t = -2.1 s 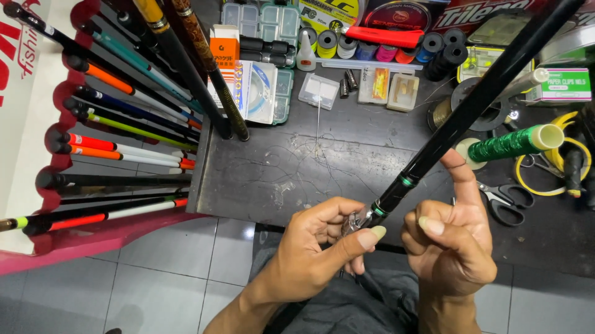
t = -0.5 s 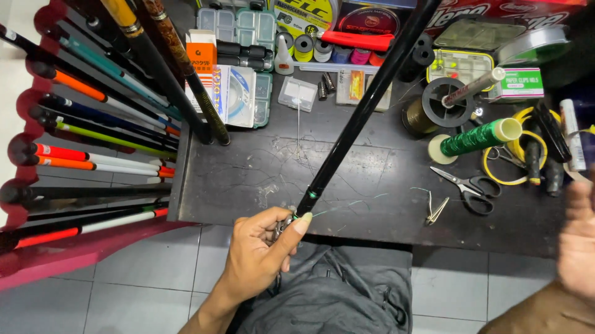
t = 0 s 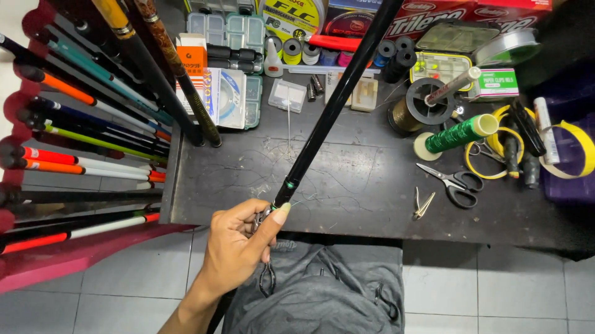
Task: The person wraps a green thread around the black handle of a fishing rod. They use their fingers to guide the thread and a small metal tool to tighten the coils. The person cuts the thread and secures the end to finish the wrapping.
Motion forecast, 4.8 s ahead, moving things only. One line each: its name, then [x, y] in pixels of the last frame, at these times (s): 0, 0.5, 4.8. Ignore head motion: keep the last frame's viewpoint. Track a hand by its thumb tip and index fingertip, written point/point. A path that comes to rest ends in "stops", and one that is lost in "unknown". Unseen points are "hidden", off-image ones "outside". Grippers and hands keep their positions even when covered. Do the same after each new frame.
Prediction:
black fishing rod: [325, 125] [345, 135] [392, 106]
left hand: [285, 213]/[279, 232] [292, 216]/[279, 230] [302, 199]/[287, 214]

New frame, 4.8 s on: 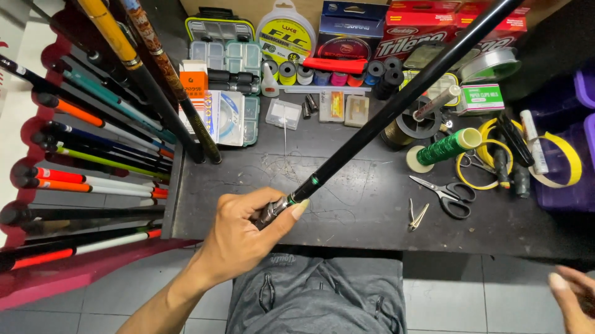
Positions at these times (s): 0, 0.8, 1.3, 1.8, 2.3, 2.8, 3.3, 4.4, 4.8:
black fishing rod: [381, 121] [400, 132] [410, 184] [439, 220] [371, 152] [347, 149] [335, 145] [268, 138] [272, 140]
green thread spool: [443, 149] [443, 149] [443, 149] [443, 149] [443, 149] [443, 149] [443, 149] [458, 151] [459, 147]
left hand: [300, 208]/[286, 223] [297, 223]/[286, 227] [284, 255]/[276, 251] [314, 279]/[303, 286] [304, 237]/[307, 266] [300, 220]/[302, 241] [281, 237]/[287, 254] [246, 248]/[256, 258] [251, 241]/[260, 251]
right hand: [550, 276]/[559, 267] [419, 255]/[422, 263] unknown

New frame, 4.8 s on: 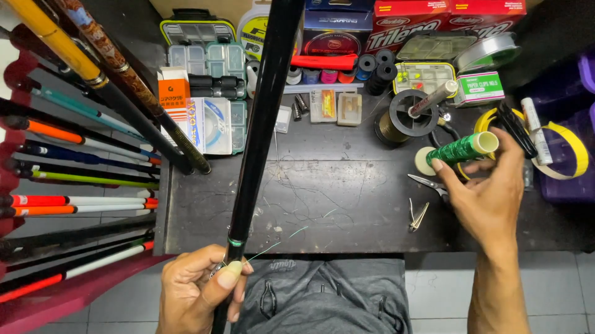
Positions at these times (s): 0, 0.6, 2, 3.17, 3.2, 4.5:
black fishing rod: [255, 153] [257, 154] [256, 158] [201, 160] [201, 160] [183, 162]
strand of green thread: [293, 236] [294, 237] [325, 221] [306, 219] [307, 220] [261, 241]
left hand: [237, 266]/[249, 273] [238, 269]/[250, 276] [241, 266]/[252, 274] [208, 268]/[226, 268] [207, 269]/[225, 267] [198, 269]/[218, 266]
right hand: [437, 163]/[492, 130] [374, 178]/[368, 175] [423, 174]/[428, 174] [401, 208]/[401, 205] [401, 210]/[401, 209] [368, 204]/[365, 198]

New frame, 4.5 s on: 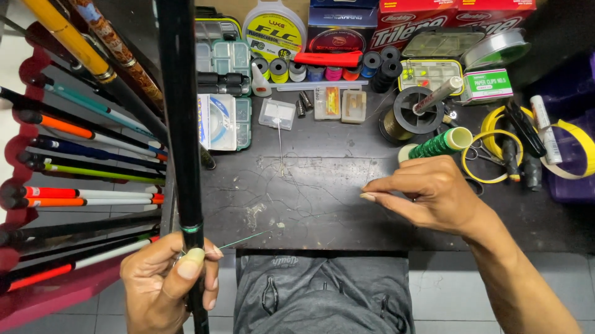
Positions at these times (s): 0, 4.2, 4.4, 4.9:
black fishing rod: [185, 153] [60, 250] [93, 164] [254, 148]
green thread spool: [435, 147] [498, 102] stops
strand of green thread: [260, 233] [261, 251] [260, 254] [255, 280]
left hand: [198, 258]/[218, 256] outside/[176, 308] [180, 315]/[197, 301] [234, 291]/[244, 290]
right hand: [368, 198]/[365, 193] [500, 102]/[515, 61] [506, 116]/[532, 52] [390, 246]/[384, 179]

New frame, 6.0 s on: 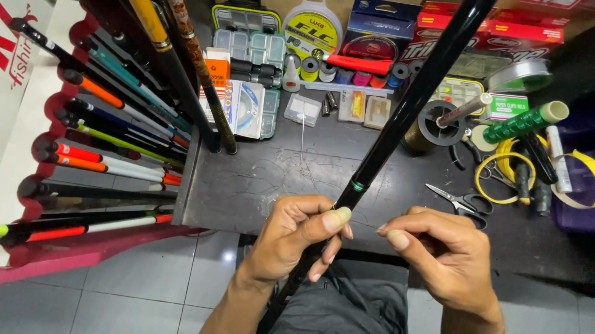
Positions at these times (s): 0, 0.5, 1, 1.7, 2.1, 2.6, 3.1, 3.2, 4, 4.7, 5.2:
black fishing rod: [390, 139] [382, 140] [382, 140] [384, 127] [387, 130] [398, 129] [406, 126] [406, 126] [405, 127] [422, 127] [423, 125]
left hand: [343, 215]/[347, 239] [336, 209]/[340, 233] [352, 239]/[348, 216] [345, 217]/[353, 199] [351, 225]/[339, 216] [359, 244]/[339, 217] [354, 236]/[349, 211] [357, 236]/[342, 218] [359, 227]/[332, 213] [359, 230]/[347, 193] [357, 220]/[347, 200]
right hand: [392, 234]/[385, 237] [416, 240]/[417, 240] [417, 234]/[418, 233] [423, 228]/[426, 224] [435, 228]/[440, 223] [435, 229]/[441, 221] [429, 228]/[434, 221] [428, 227]/[434, 220] [423, 237]/[431, 233] [421, 234]/[430, 224] [423, 230]/[429, 225]

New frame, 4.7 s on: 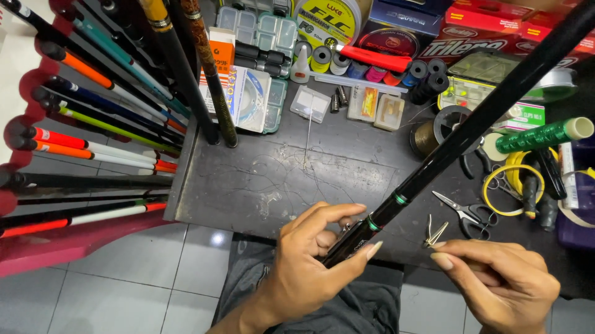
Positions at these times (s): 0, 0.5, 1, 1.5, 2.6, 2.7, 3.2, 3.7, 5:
black fishing rod: [456, 144] [461, 145] [447, 143] [410, 131] [438, 142] [439, 143] [459, 138] [466, 137] [462, 140]
strand of green thread: hidden hidden hidden hidden hidden hidden [376, 226] [390, 224] [422, 220]
left hand: [374, 250]/[363, 209] [375, 240]/[367, 220] [369, 240]/[365, 223] [337, 229]/[334, 213] [350, 244]/[349, 227] [352, 243]/[351, 227] [356, 230]/[366, 225] [353, 228]/[371, 221] [369, 255]/[360, 213]
right hand: [435, 252]/[445, 243] [437, 249]/[444, 244] [427, 243]/[434, 241] [410, 261]/[400, 242] [376, 244]/[356, 227] [376, 247]/[357, 231] [399, 232]/[379, 209] [420, 221]/[410, 227] [443, 244]/[445, 190]

